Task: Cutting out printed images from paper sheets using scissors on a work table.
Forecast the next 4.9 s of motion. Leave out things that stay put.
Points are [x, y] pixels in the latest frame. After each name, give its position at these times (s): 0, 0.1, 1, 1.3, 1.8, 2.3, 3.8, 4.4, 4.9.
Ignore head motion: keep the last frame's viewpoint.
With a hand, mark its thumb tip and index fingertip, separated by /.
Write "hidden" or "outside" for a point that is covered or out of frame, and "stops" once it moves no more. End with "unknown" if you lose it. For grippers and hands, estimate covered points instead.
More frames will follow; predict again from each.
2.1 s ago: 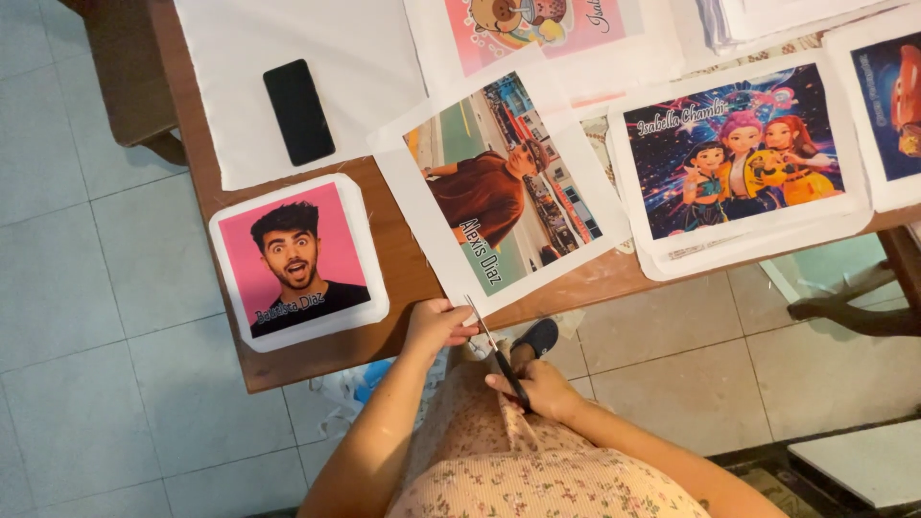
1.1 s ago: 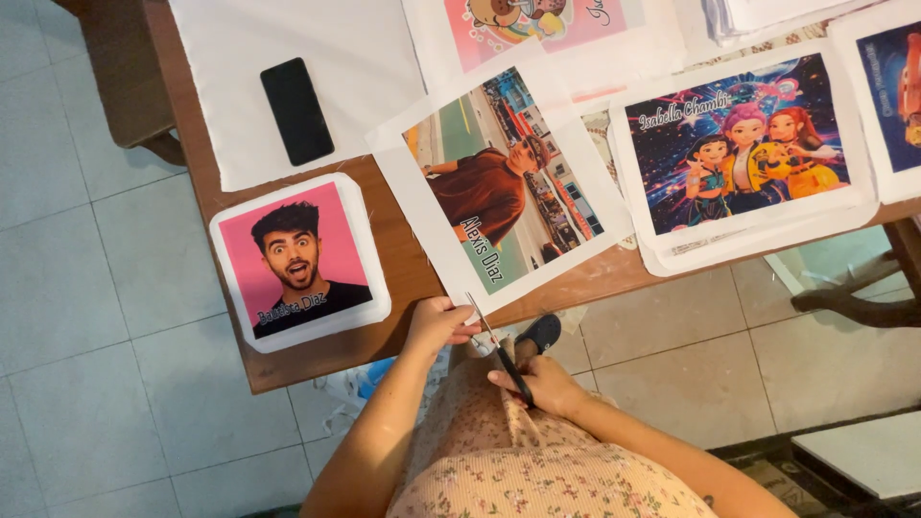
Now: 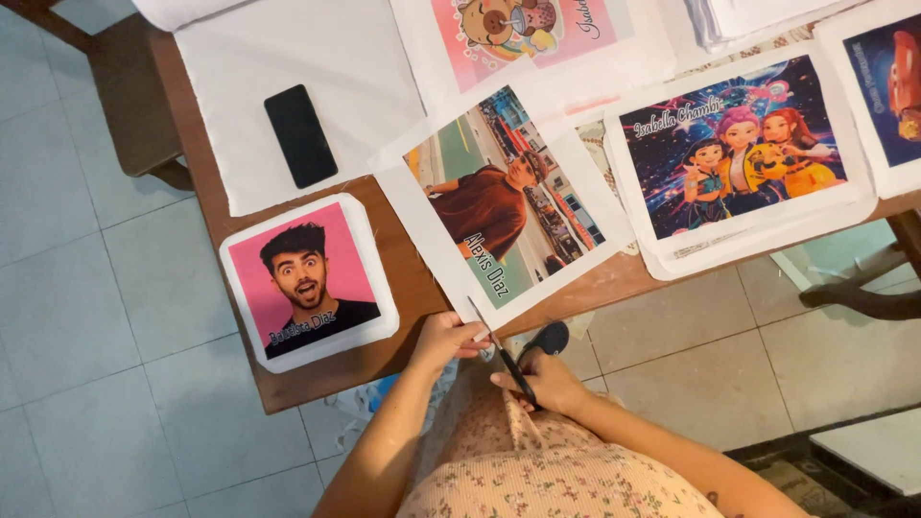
black-handled scissors: [501, 353] [499, 350] [492, 342] [488, 339] [484, 335] [480, 332] [467, 315] [457, 305] [450, 297]
Alexis Diaz printed photo sheet: [504, 196] [505, 197] [503, 204] [503, 206] [503, 210] [505, 214] [502, 219] stops
left hand: [485, 325]/[482, 326] [486, 328]/[482, 327] [483, 334]/[483, 330] [484, 337]/[486, 333] [486, 340]/[487, 337] [481, 343]/[484, 342] [482, 355]/[483, 352] stops
right hand: [488, 380]/[513, 396] [486, 377]/[511, 392] [482, 372]/[506, 386] [473, 367]/[500, 382] [469, 362]/[499, 377] [473, 362]/[495, 377] [479, 343]/[483, 359] [469, 336]/[475, 346] [452, 323]/[466, 336]

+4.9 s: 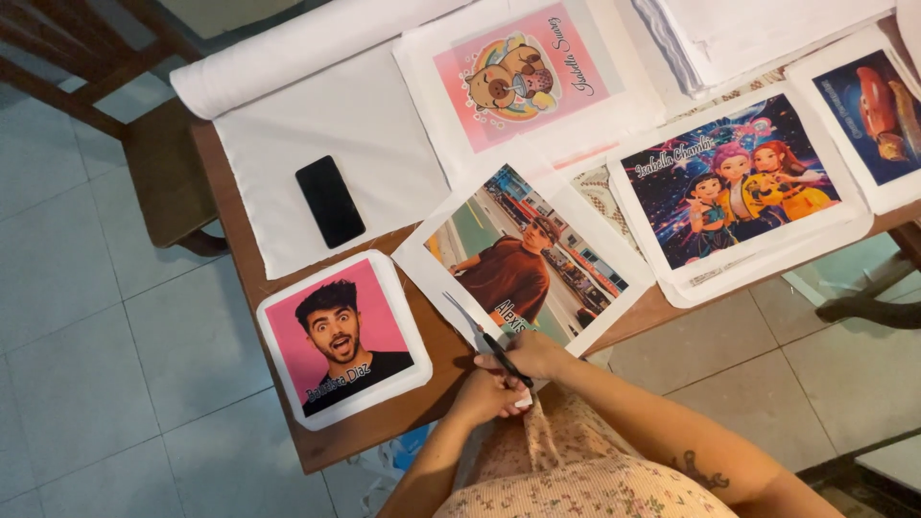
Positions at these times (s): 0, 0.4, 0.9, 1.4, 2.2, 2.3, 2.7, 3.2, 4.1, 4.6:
black-handled scissors: [485, 338] [482, 335] [475, 330] [468, 322] [457, 313] [455, 311] [448, 307] [438, 302] [425, 291] [417, 287]
white paper strip: [507, 374] [507, 374] [513, 381] [508, 373] [494, 364] [494, 364] [487, 358] [478, 351] [465, 341] [460, 338]
left hand: [525, 392]/[523, 392] [526, 392]/[520, 389] [526, 394]/[516, 385] [526, 394]/[518, 397] [525, 396]/[520, 401] [525, 397]/[520, 401] [526, 399]/[519, 402] [520, 399]/[512, 408] stops
right hand: [489, 363]/[504, 376] [473, 358]/[503, 370] [467, 350]/[497, 362] [458, 347]/[488, 357] [450, 339]/[480, 345] [448, 337]/[477, 344] [441, 331]/[469, 338] [426, 322]/[467, 341] [412, 310]/[455, 332] [402, 305]/[445, 327]

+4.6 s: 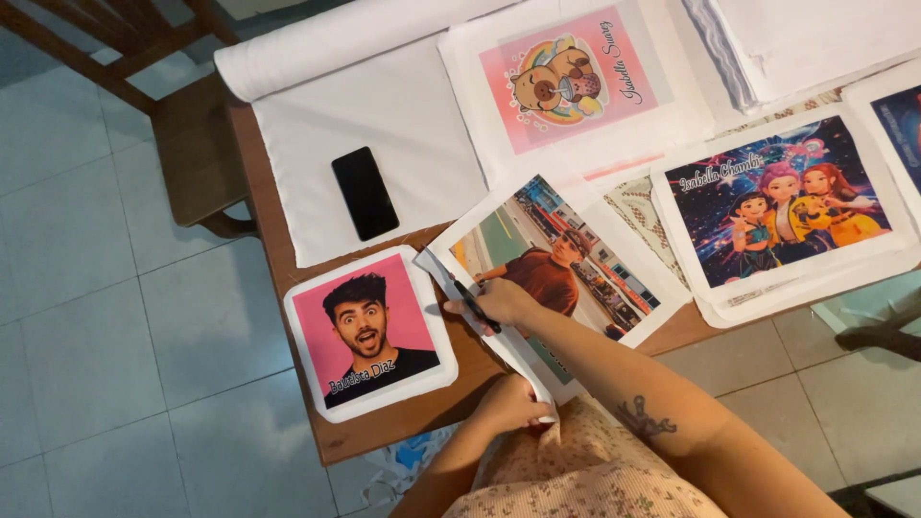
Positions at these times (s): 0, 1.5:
black-handled scissors: [459, 288] [591, 277]
left hand: [549, 410]/[537, 418] [425, 492]/[425, 506]
right hand: [442, 304]/[485, 330] [569, 288]/[581, 303]

